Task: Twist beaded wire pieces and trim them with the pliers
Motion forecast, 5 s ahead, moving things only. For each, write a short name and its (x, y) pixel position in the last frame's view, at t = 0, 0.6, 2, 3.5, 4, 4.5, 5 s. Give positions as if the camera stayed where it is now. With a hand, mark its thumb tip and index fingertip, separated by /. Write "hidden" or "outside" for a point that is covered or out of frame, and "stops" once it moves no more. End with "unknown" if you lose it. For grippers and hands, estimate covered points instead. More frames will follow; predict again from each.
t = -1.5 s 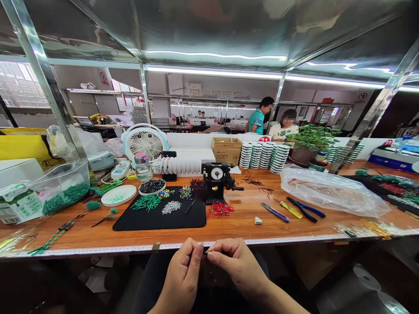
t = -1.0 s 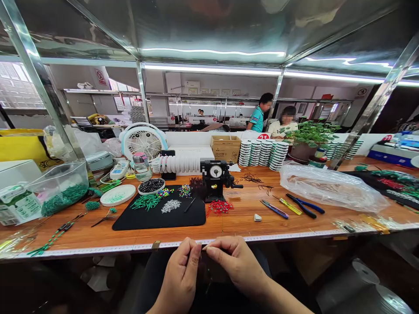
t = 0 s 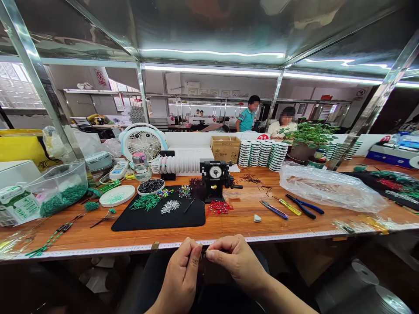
beaded wire piece with green tip: (204, 256) (203, 257) (203, 265) (211, 267) (208, 267) (209, 260) (208, 263)
thin black tube: (189, 206) (189, 206) (189, 206) (189, 206) (189, 236) (188, 291) (186, 294)
left hand: (200, 248)/(199, 266) (200, 248)/(199, 267) (200, 251)/(199, 269) (199, 236)/(197, 252) (195, 201)/(193, 201) (203, 265)/(208, 248) (202, 267)/(207, 249)
right hand: (206, 254)/(206, 264) (207, 253)/(209, 264) (210, 260)/(208, 271) (212, 266)/(214, 282) (211, 267)/(210, 280) (214, 254)/(209, 264) (209, 253)/(209, 267)

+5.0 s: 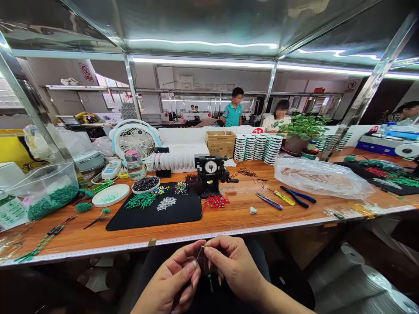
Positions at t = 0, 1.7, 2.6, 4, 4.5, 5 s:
beaded wire piece with green tip: (204, 256) (195, 225) (180, 253) (183, 253) (188, 255) (185, 251)
blue-handled pliers: (297, 196) (298, 192) (208, 256) (217, 261) (211, 259) (209, 263)
left hand: (198, 261)/(204, 243) (194, 225)/(198, 227) (184, 231)/(187, 233) (187, 244)/(184, 260) (191, 244)/(187, 261) (185, 248)/(183, 260)
right hand: (205, 247)/(205, 260) (298, 197)/(303, 198) (213, 266)/(220, 290) (223, 276)/(236, 286) (220, 271)/(221, 279) (212, 275)/(227, 284)

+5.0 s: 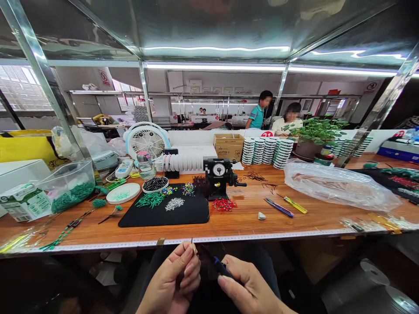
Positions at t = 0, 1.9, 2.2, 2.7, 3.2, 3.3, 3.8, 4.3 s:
beaded wire piece with green tip: (194, 251) hidden (246, 208) (250, 203) (255, 205) stops
blue-handled pliers: (219, 265) (317, 195) (333, 199) stops
purple thread snips: (280, 208) (280, 208) (273, 198) (269, 197) (266, 200) (266, 201) (280, 191) (288, 203)
yellow lighter: (295, 205) (295, 205) (295, 205) (295, 205) (295, 205) (295, 205) (295, 205) (288, 191)
right hand: (221, 278)/(236, 289) (312, 198)/(316, 202) (280, 201)/(282, 202) (273, 200)/(263, 205) (266, 190)/(260, 205) (265, 191)/(260, 204) (275, 191)/(270, 198) (283, 193)/(286, 192)

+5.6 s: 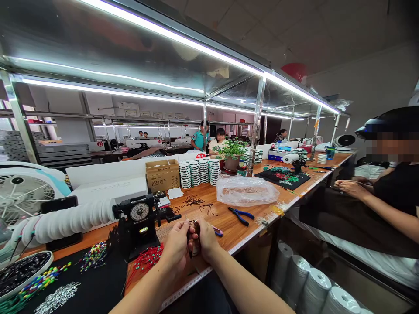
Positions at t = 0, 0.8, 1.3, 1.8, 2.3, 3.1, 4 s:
beaded wire piece with green tip: (190, 237) (190, 240) (190, 240) (187, 242) (139, 289) outside outside
yellow lighter: (196, 234) (196, 233) (196, 233) (200, 232) (217, 214) (219, 235) (219, 235)
left hand: (191, 219)/(191, 226) (192, 220)/(191, 225) (192, 219)/(191, 225) (190, 217)/(188, 225) (147, 252)/(151, 261) outside outside
right hand: (198, 217)/(193, 230) (200, 214)/(193, 231) (200, 214)/(193, 231) (206, 213)/(195, 230) (210, 218)/(210, 219) outside outside

